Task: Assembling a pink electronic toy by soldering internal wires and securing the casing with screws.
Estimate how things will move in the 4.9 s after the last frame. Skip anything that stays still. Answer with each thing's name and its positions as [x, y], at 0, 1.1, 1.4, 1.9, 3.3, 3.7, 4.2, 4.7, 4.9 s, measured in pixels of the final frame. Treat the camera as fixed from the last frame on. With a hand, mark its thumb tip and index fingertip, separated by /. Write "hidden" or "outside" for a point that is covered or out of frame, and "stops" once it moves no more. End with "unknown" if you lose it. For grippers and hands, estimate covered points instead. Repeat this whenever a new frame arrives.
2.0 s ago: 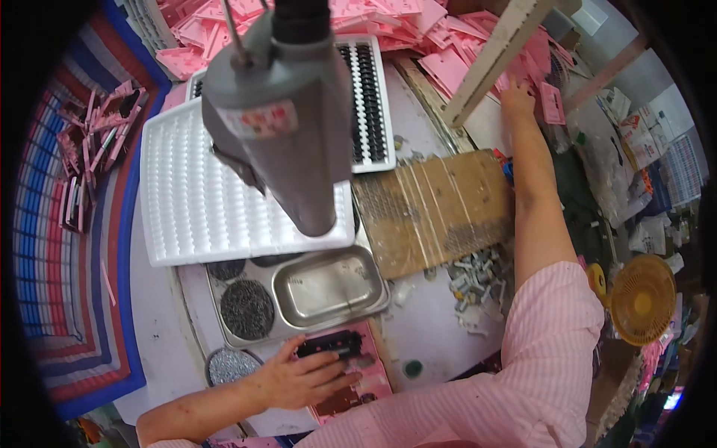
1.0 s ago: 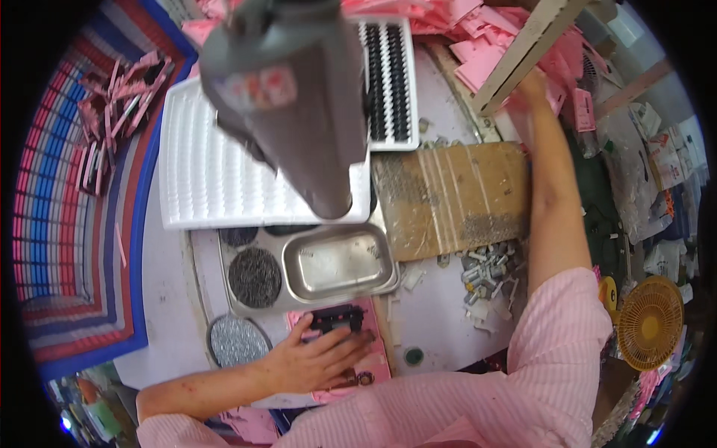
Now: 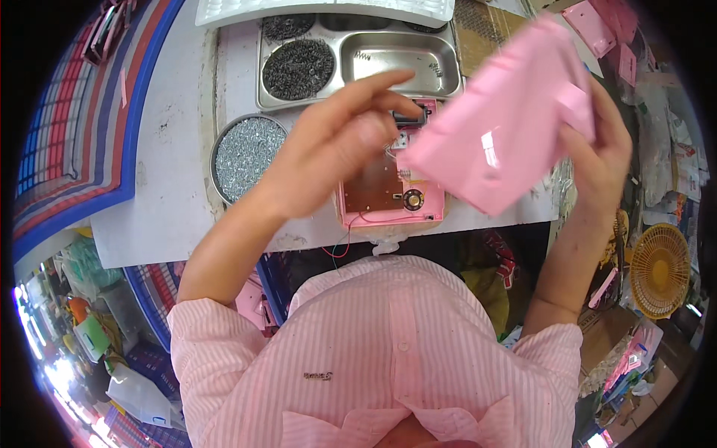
pink plastic back cover: [504, 118] [302, 110] [411, 132] [541, 147] [386, 156] stops
gray electric screwdriver: hidden hidden hidden hidden hidden outside [576, 196] [558, 167] [591, 225]
small silver screw: hidden hidden hidden hidden hidden hidden [362, 211] [346, 205] [415, 219]
left hand: [399, 143]/[407, 88] [264, 140]/[276, 117] [388, 174]/[372, 116] [423, 215]/[424, 147] [297, 181]/[290, 160] [256, 155]/[250, 158] [372, 211]/[373, 207] [275, 169]/[266, 163] [253, 158]/[246, 158]
right hand: [563, 120]/[571, 66] [454, 134]/[453, 129] [483, 181]/[505, 129] [561, 197]/[551, 164] [492, 99]/[490, 67] outside [465, 229]/[442, 95] [446, 203]/[440, 120] [506, 238]/[521, 170]

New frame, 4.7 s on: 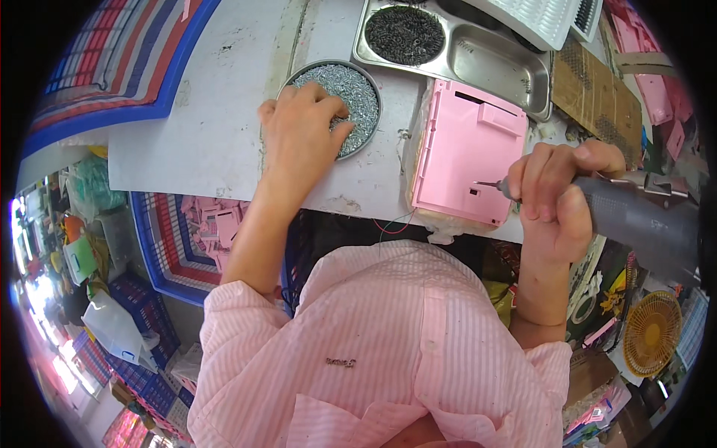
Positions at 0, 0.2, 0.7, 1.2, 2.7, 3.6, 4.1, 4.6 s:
gray electric screwdriver: [622, 215] [630, 270] [598, 295] [628, 292] [649, 221] [628, 130] [655, 137] [567, 72]
small silver screw: [476, 183] [519, 217] [509, 225] hidden hidden hidden hidden hidden
left hand: [357, 122]/[348, 113] [335, 103]/[326, 101] [445, 177]/[441, 173] [497, 228]/[499, 221] [500, 179]/[506, 175] [338, 125]/[333, 116] [344, 127]/[346, 117] [403, 148]/[404, 136]
right hand: [573, 214]/[584, 147] [590, 258]/[610, 208] [537, 249]/[556, 232] [598, 305]/[617, 254] [621, 221]/[628, 176] [571, 94]/[580, 81] [624, 114]/[628, 67] [536, 91]/[510, 11]

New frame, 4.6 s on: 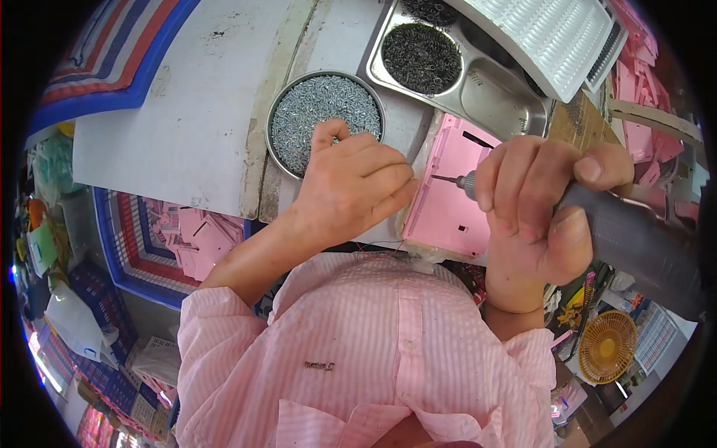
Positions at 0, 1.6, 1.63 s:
gray electric screwdriver: [611, 230] [593, 131] [603, 149]
left hand: [402, 182]/[407, 173] [402, 153]/[403, 150] [408, 156]/[409, 153]
right hand: [579, 228]/[592, 147] [514, 95]/[523, 68] [541, 112]/[548, 77]

